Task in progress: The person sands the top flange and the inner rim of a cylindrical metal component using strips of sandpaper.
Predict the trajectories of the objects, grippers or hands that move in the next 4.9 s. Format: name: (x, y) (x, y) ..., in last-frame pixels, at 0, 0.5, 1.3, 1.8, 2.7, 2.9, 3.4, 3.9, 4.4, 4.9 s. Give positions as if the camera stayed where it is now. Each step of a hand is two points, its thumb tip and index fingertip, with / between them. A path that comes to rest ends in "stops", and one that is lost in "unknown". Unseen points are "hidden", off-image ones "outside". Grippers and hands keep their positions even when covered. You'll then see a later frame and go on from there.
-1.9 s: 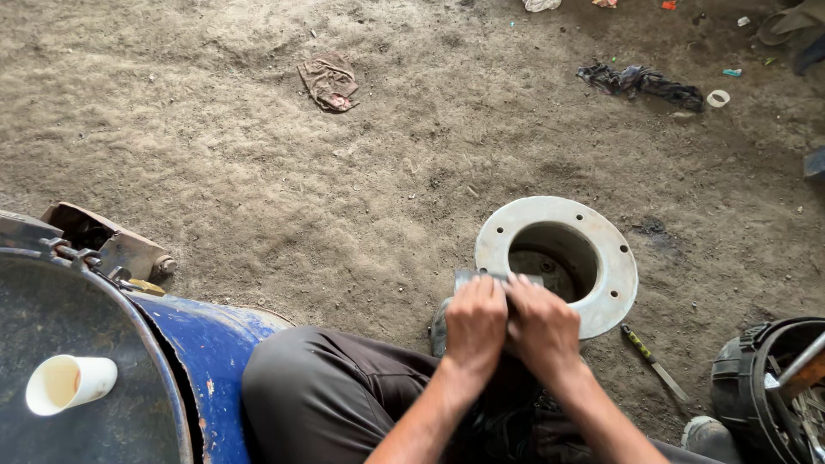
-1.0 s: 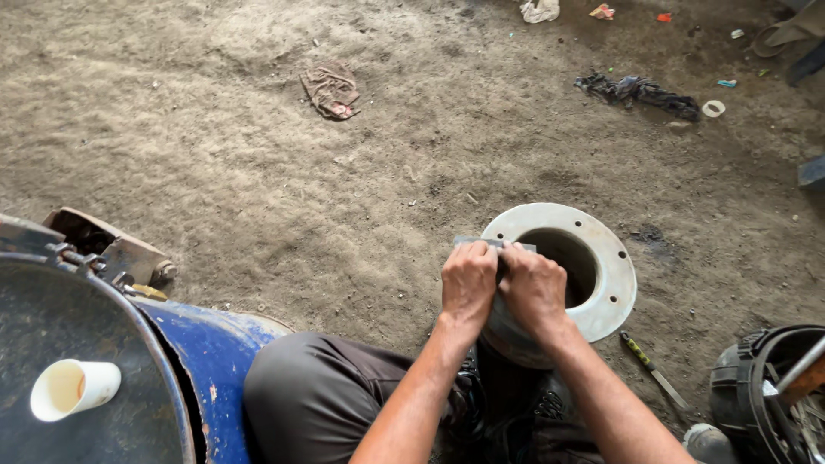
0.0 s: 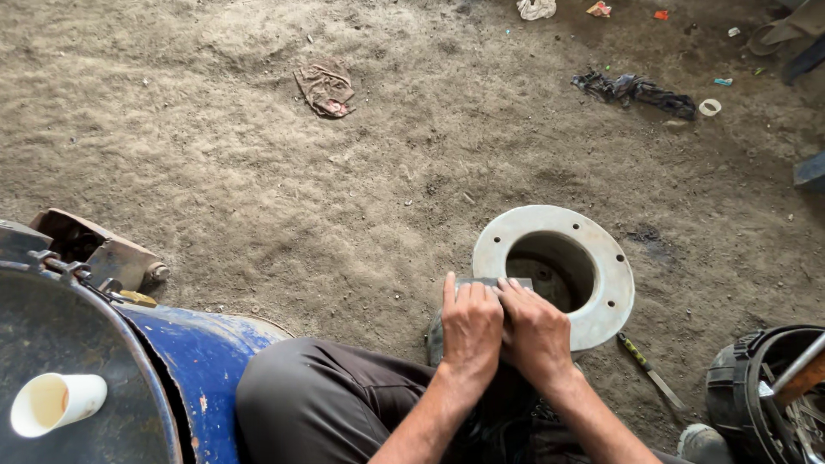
grey sandpaper strip: (494, 285) (486, 258) (496, 246) (490, 275) (506, 240) (486, 282) (487, 262) (492, 267) (490, 270) (498, 248)
left hand: (487, 302)/(489, 293) (490, 317)/(485, 299) (533, 359)/(518, 338) (532, 362)/(519, 342) (530, 362)/(516, 335) (532, 370)/(519, 357) (531, 369)/(521, 356) (529, 367)/(519, 352) stops
right hand: (496, 318)/(498, 285) (496, 273)/(497, 262) (499, 253)/(491, 243) (500, 294)/(489, 274) (511, 248)/(502, 243) (490, 306)/(479, 288) (496, 273)/(476, 261) (497, 290)/(480, 269) (495, 293)/(480, 274) (507, 265)/(483, 247)

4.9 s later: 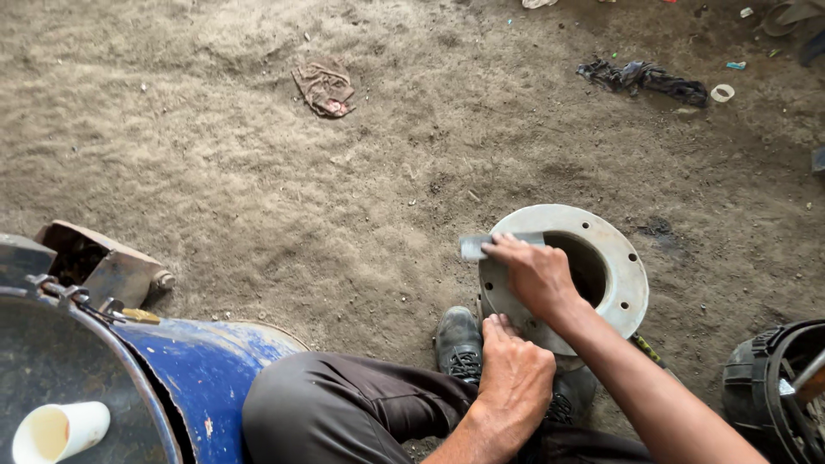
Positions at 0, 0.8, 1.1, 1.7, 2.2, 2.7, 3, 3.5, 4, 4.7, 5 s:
grey sandpaper strip: (501, 245) (520, 207) (515, 217) (586, 208) (585, 213) (606, 226) (632, 251) (617, 219) (650, 294) (622, 327) (643, 283)
left hand: (536, 371)/(523, 348) (535, 365)/(521, 337) (535, 363)/(522, 337) (538, 367)/(525, 337) (551, 357)/(523, 336) (538, 363)/(524, 339) (559, 353)/(526, 338) (556, 350)/(525, 331) (550, 349)/(521, 328) (556, 346)/(524, 330) (561, 343)/(528, 338)
right hand: (511, 263)/(485, 244) (534, 220)/(518, 211) (529, 231)/(508, 221) (598, 215)/(585, 219) (586, 232)/(576, 216) (621, 238)/(607, 232) (634, 268)/(619, 250) (632, 235)/(614, 215) (666, 314)/(645, 295) (634, 351)/(616, 320) (640, 297)/(630, 283)

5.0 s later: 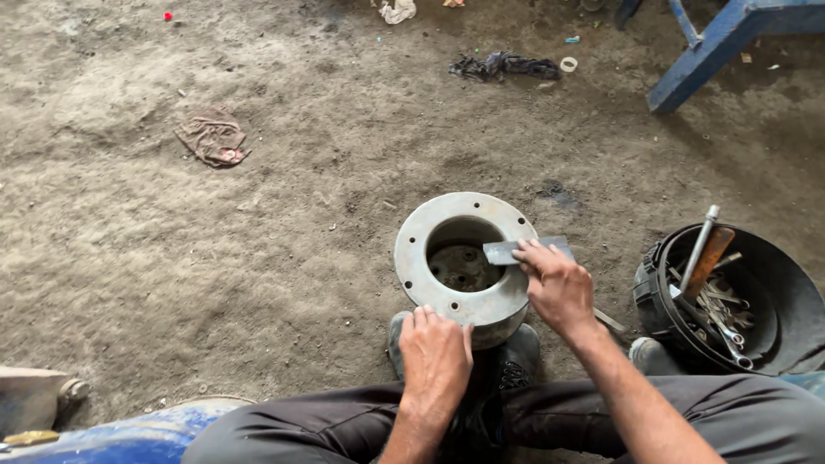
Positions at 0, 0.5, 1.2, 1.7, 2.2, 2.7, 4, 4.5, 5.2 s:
grey sandpaper strip: (526, 250) (505, 266) (475, 283) (480, 324) (504, 316) (497, 323) (497, 322) (497, 312) (485, 309)
left hand: (471, 328)/(445, 333) (428, 308)/(417, 294) (407, 329)/(404, 279) (423, 321)/(416, 289) (418, 325)/(416, 296) (418, 330)/(411, 293) (420, 332)/(410, 290) (416, 334)/(408, 290) (420, 341)/(410, 293)
right hand: (527, 263)/(516, 253) (515, 276)/(504, 268) (482, 298)/(461, 280) (463, 342)/(452, 317) (490, 347)/(461, 319) (483, 347)/(454, 318) (484, 347)/(455, 317) (481, 334)/(454, 320) (462, 327)/(442, 314)

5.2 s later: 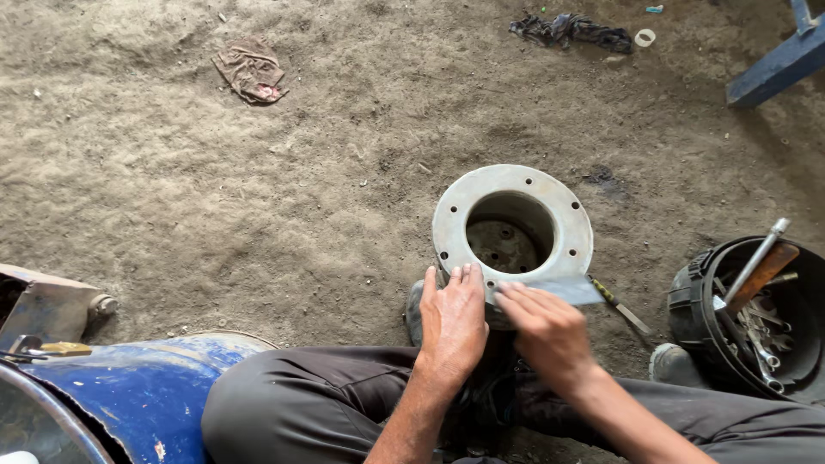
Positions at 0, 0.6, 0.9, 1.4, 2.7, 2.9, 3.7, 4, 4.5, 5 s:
grey sandpaper strip: (549, 293) (542, 292) (572, 297) (563, 290) (535, 269) (553, 291) (598, 291) (577, 316) (584, 312) (581, 297)
left hand: (474, 312)/(471, 263) (471, 309)/(470, 258) (473, 308)/(469, 244) (476, 311)/(469, 241) (477, 300)/(469, 242) (475, 309)/(467, 244) (475, 305)/(475, 245) (477, 305)/(477, 248) stops
right hand: (520, 307)/(502, 290) (520, 313)/(500, 287) (550, 323)/(526, 294) (541, 309)/(515, 285) (508, 297)/(492, 273) (533, 309)/(506, 288) (572, 310)/(551, 281) (557, 327)/(533, 301) (562, 324)/(539, 295) (555, 314)/(536, 285)

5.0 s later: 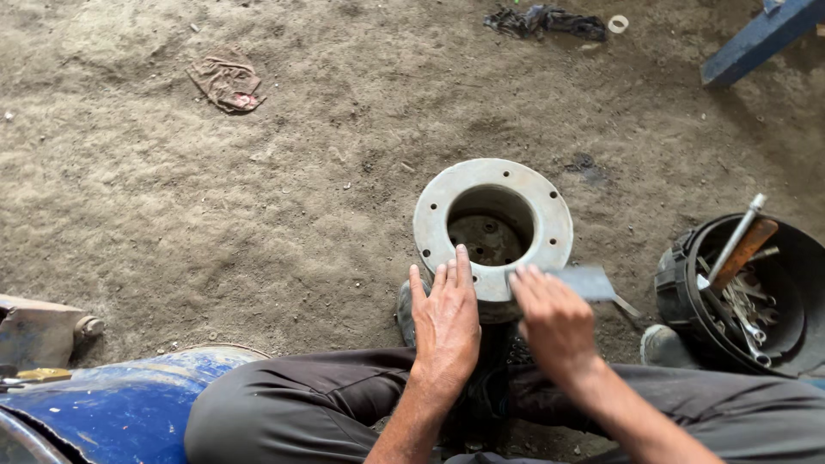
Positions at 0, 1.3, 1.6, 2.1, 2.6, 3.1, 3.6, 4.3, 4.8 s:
grey sandpaper strip: (559, 284) (545, 296) (543, 293) (534, 299) (526, 298) (525, 297) (523, 297) (522, 290) (524, 289)
left hand: (459, 301)/(456, 243) (503, 315)/(512, 272) (502, 318)/(511, 278) (521, 321)/(519, 291) (511, 316)/(511, 296) (511, 314)/(508, 292) (509, 320)/(508, 291) (508, 307)/(505, 283) (513, 308)/(508, 284)
right hand: (535, 302)/(515, 274) (519, 309)/(511, 292) (534, 311)/(525, 294) (533, 319)/(524, 298) (524, 323)/(515, 300) (524, 321)/(516, 300) (525, 320)/(516, 294) (523, 313)/(512, 291) (528, 314)/(519, 289)

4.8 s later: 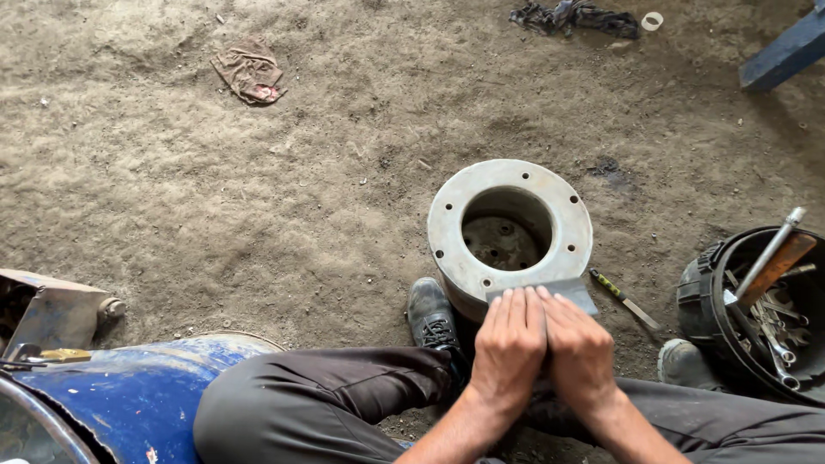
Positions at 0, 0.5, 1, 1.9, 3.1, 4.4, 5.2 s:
grey sandpaper strip: (541, 296) (544, 308) (543, 309) (538, 272) (576, 265) (596, 263) (588, 296)
left hand: (530, 315)/(526, 290) (536, 324)/(529, 298) (531, 328)/(530, 297) (524, 290)/(525, 266) (560, 285)/(566, 256) (583, 271)/(587, 263) (568, 308)/(575, 281)
right hand: (545, 321)/(536, 296) (553, 331)/(541, 304) (550, 329)/(539, 304) (537, 297)/(529, 277) (574, 290)/(568, 267) (593, 274)/(591, 257) (585, 314)/(577, 292)

